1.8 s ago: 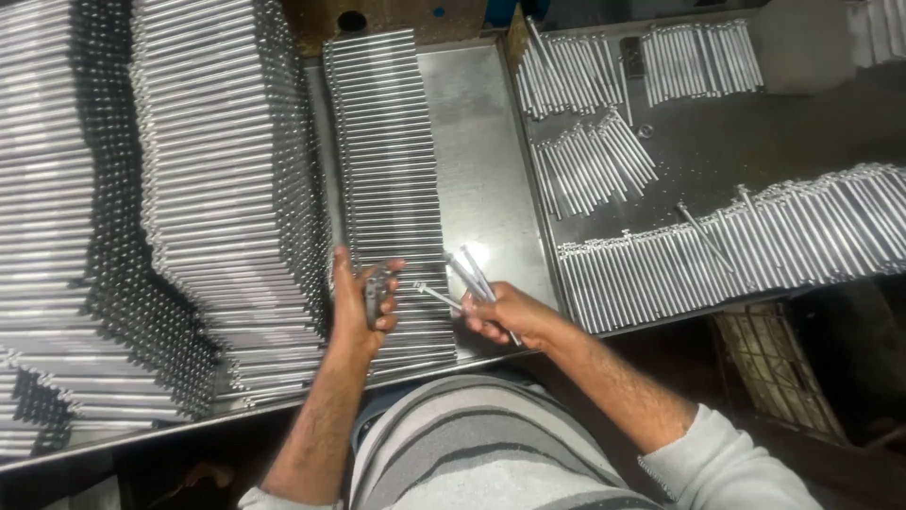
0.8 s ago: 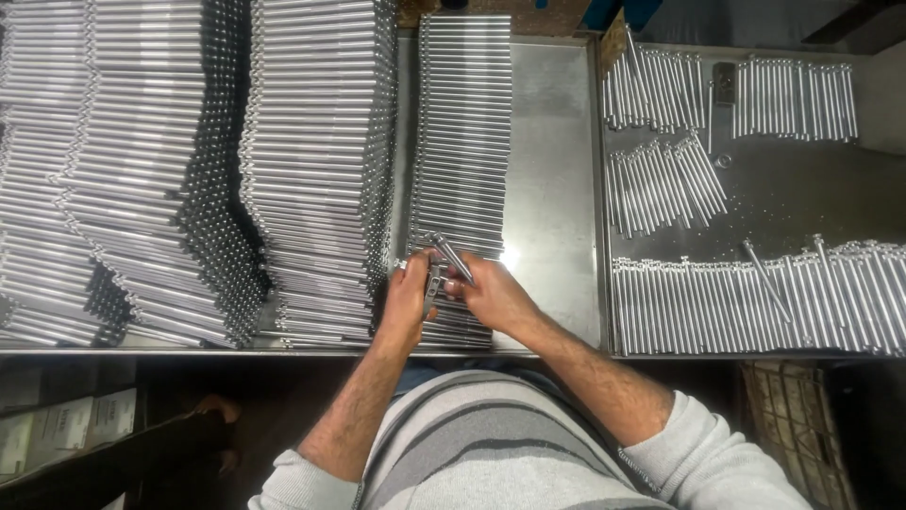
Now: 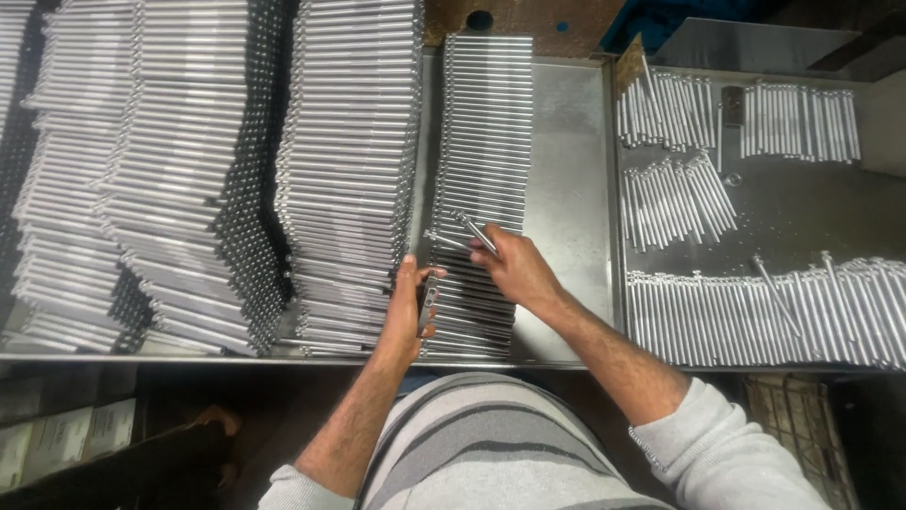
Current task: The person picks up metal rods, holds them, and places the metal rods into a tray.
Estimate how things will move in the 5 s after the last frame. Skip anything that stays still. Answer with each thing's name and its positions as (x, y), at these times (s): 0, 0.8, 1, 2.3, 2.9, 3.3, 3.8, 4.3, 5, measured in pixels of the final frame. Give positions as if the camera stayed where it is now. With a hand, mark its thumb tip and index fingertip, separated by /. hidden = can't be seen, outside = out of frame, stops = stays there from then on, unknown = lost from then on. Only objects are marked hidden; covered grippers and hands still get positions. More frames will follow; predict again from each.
flat metal gauge with holes: (429, 302) (458, 284) (448, 290) (429, 295) (435, 300) (414, 299) (442, 283) (430, 289) (419, 283)
bunch of silver metal rods: (478, 238) (505, 280) (623, 223) (476, 281) (479, 278) (480, 226) (449, 266) (468, 262) (479, 224)
left hand: (405, 257)/(443, 275) (416, 230)/(471, 251) (413, 241)/(464, 265) (398, 248)/(451, 267) (433, 267)/(455, 270) (397, 261)/(432, 272) (436, 245)/(453, 259) (417, 245)/(449, 263) (406, 241)/(441, 258)
right hand: (472, 253)/(478, 246) (494, 299)/(494, 294) (595, 235)/(599, 227) (492, 302)/(486, 296) (471, 298)/(475, 302) (496, 244)/(482, 230) (460, 277)/(457, 286) (492, 273)/(492, 280) (489, 237)/(486, 219)

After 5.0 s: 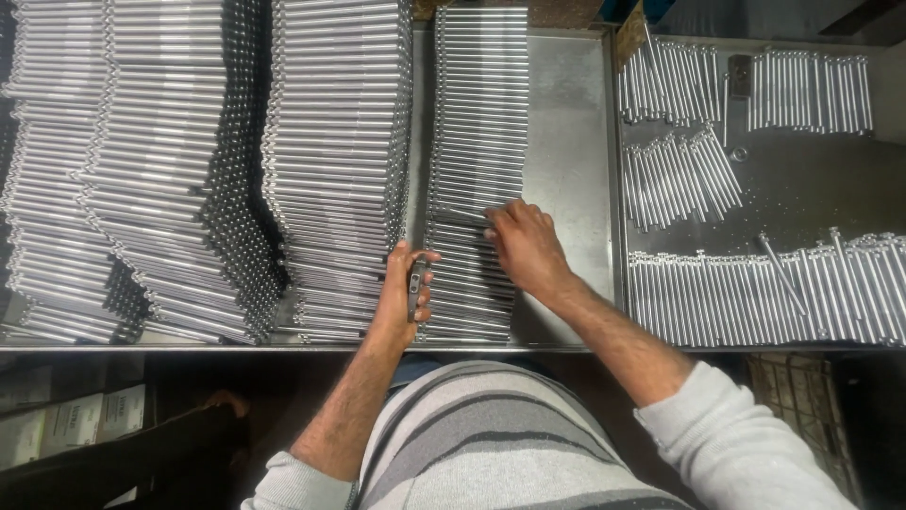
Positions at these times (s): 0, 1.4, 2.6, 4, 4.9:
flat metal gauge with holes: (416, 286) (475, 208) (479, 220) (460, 222) (450, 288)
bunch of silver metal rods: hidden (653, 299) (653, 299) (624, 264) (481, 254)
single silver metal rod: (784, 275) (810, 259) hidden hidden hidden
left hand: (401, 243)/(439, 258) (503, 221)/(483, 185) (507, 229)/(487, 193) (493, 238)/(466, 203) (447, 249)/(453, 267)
right hand: (489, 234)/(486, 215) (776, 285)/(803, 277) (659, 353)/(676, 347) (617, 249)/(621, 235) (482, 274)/(484, 275)

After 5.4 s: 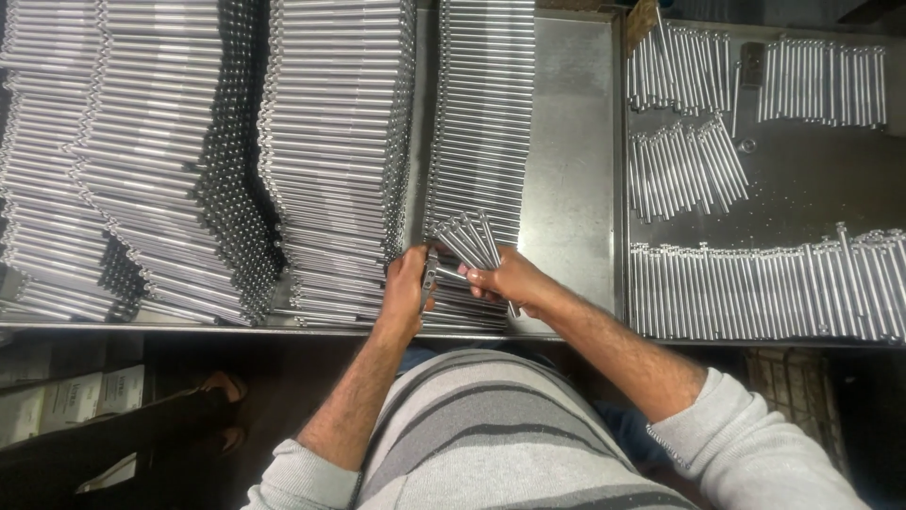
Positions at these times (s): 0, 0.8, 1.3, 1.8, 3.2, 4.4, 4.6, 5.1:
bunch of silver metal rods: (470, 244) (468, 243) (462, 219) (461, 231) (470, 250) (462, 253) (462, 257) (462, 247)
left hand: (420, 248)/(431, 268) (434, 251)/(444, 269) (411, 234)/(443, 249) (419, 231)/(437, 254) (423, 253)/(446, 252) (421, 241)/(444, 254) (404, 229)/(441, 246) (417, 230)/(448, 254)
right hand: (467, 274)/(470, 276) (457, 272)/(461, 278) (478, 237)/(472, 223) (477, 252)/(473, 247) (456, 274)/(457, 278) (455, 271)/(463, 288) (470, 271)/(467, 284) (480, 263)/(470, 268)

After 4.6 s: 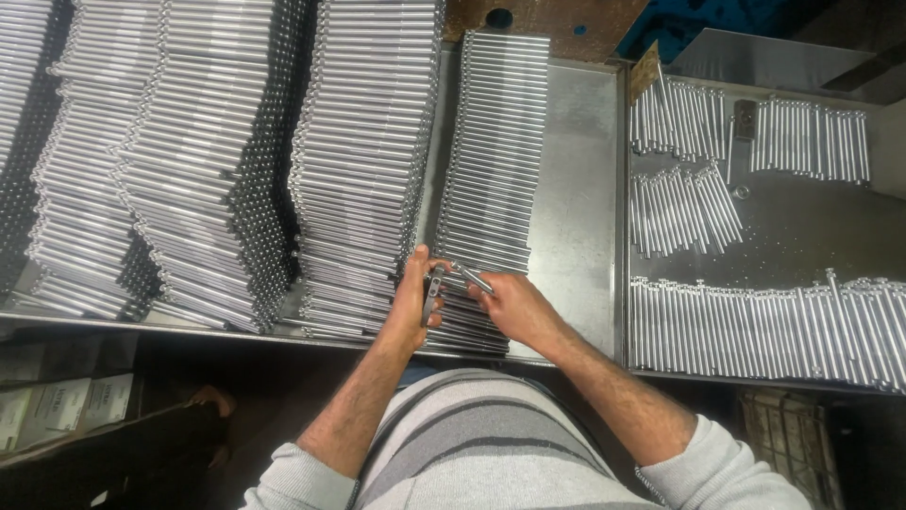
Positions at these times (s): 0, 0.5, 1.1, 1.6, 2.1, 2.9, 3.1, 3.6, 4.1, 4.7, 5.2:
flat metal gauge with holes: (430, 297) (437, 297) (416, 294) (449, 284) (444, 285) (451, 219) (455, 197) (474, 234) (474, 238) (470, 242) (444, 243)
bunch of silver metal rods: (471, 279) (473, 270) (488, 251) (462, 268) (467, 282) (492, 236) hidden hidden hidden hidden hidden
bunch of silver metal rods: hidden hidden hidden hidden hidden hidden hidden (675, 339) (686, 335) (692, 283) (609, 282)
left hand: (419, 248)/(452, 268) (432, 250)/(459, 276) (408, 259)/(438, 273) (448, 251)/(465, 262) (440, 252)/(462, 264) (476, 225)/(462, 205) (477, 183)/(463, 178) (498, 248)/(481, 211) (501, 249)/(482, 212) (498, 259)/(475, 222) (477, 253)/(451, 222)
right hand: (479, 293)/(475, 306) (490, 286)/(480, 290) (502, 268)/(500, 275) (465, 290)/(460, 295) (480, 288)/(474, 303) (497, 231)/(497, 196) (504, 230)/(553, 198) (756, 386)/(720, 371) (766, 377)/(709, 368) (666, 276)/(684, 287) (603, 274)/(608, 259)

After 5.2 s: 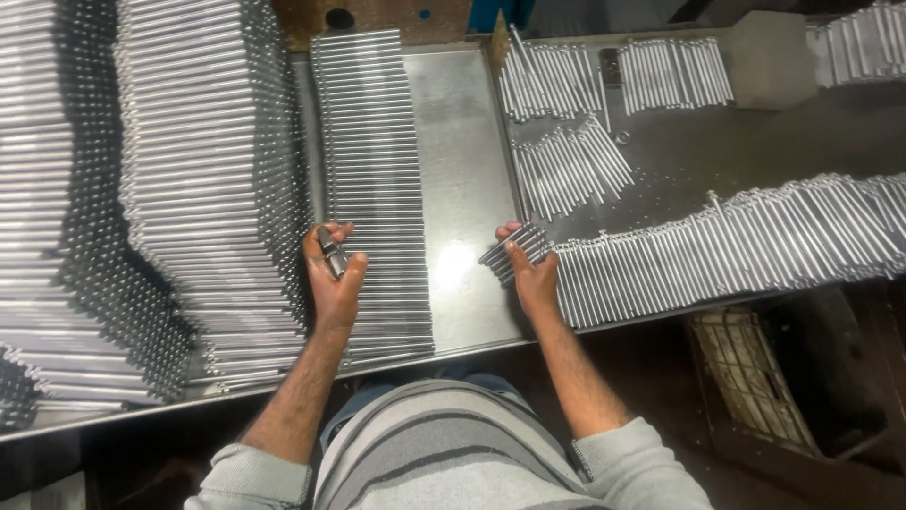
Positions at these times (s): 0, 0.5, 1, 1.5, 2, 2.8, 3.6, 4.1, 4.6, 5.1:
flat metal gauge with holes: (331, 252) (344, 337) (349, 340) (340, 354) (327, 361) (336, 341) (350, 340) (363, 332) (350, 351) (332, 352)
bunch of silver metal rods: (515, 249) (446, 235) (378, 294) (377, 304) (395, 305) (373, 286) (367, 265) (385, 295) (385, 304) (390, 306)
left hand: (367, 255)/(334, 229) (333, 301)/(349, 295) (343, 313)/(355, 327) (312, 314)/(346, 326) (303, 325)/(341, 329) (311, 299)/(348, 311) (326, 302)/(363, 310) (355, 306)/(370, 321) (334, 313)/(366, 316) (319, 318)/(354, 320)
right hand: (503, 243)/(506, 227) (434, 260)/(433, 262) (368, 328)/(377, 329) (381, 327)/(384, 329) (406, 335)/(409, 335) (384, 303)/(389, 302) (397, 276)/(376, 264) (373, 325)/(382, 331) (384, 327)/(388, 330) (390, 332)/(400, 334)

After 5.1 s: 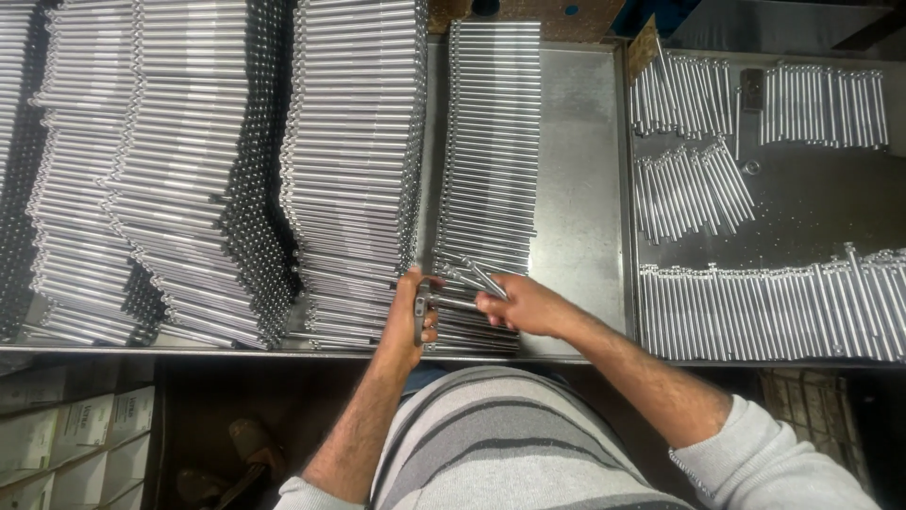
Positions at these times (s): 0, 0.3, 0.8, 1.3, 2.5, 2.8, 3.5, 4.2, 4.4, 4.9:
flat metal gauge with holes: (420, 312) (443, 298) (454, 301) (440, 301) (455, 291) (445, 293) (453, 289) (450, 291) (442, 291) (441, 233)
bunch of silver metal rods: (478, 279) (477, 240) (480, 263) (490, 259) (477, 263) (475, 275) (463, 267) (473, 286) (474, 281) (488, 247)
left hand: (414, 276)/(444, 286) (431, 259)/(457, 274) (452, 261)/(454, 278) (420, 254)/(456, 273) (453, 253)/(464, 264) (439, 254)/(459, 265) (444, 250)/(469, 264) (413, 242)/(471, 267) (408, 246)/(467, 268) (463, 222)/(449, 206)
right hand: (479, 303)/(487, 307) (495, 258)/(486, 250) (467, 288)/(472, 294) (495, 282)/(492, 278) (475, 288)/(473, 298) (485, 291)/(481, 301) (478, 290)/(475, 294) (483, 291)/(481, 306) (500, 295)/(494, 305) (500, 247)/(520, 203)

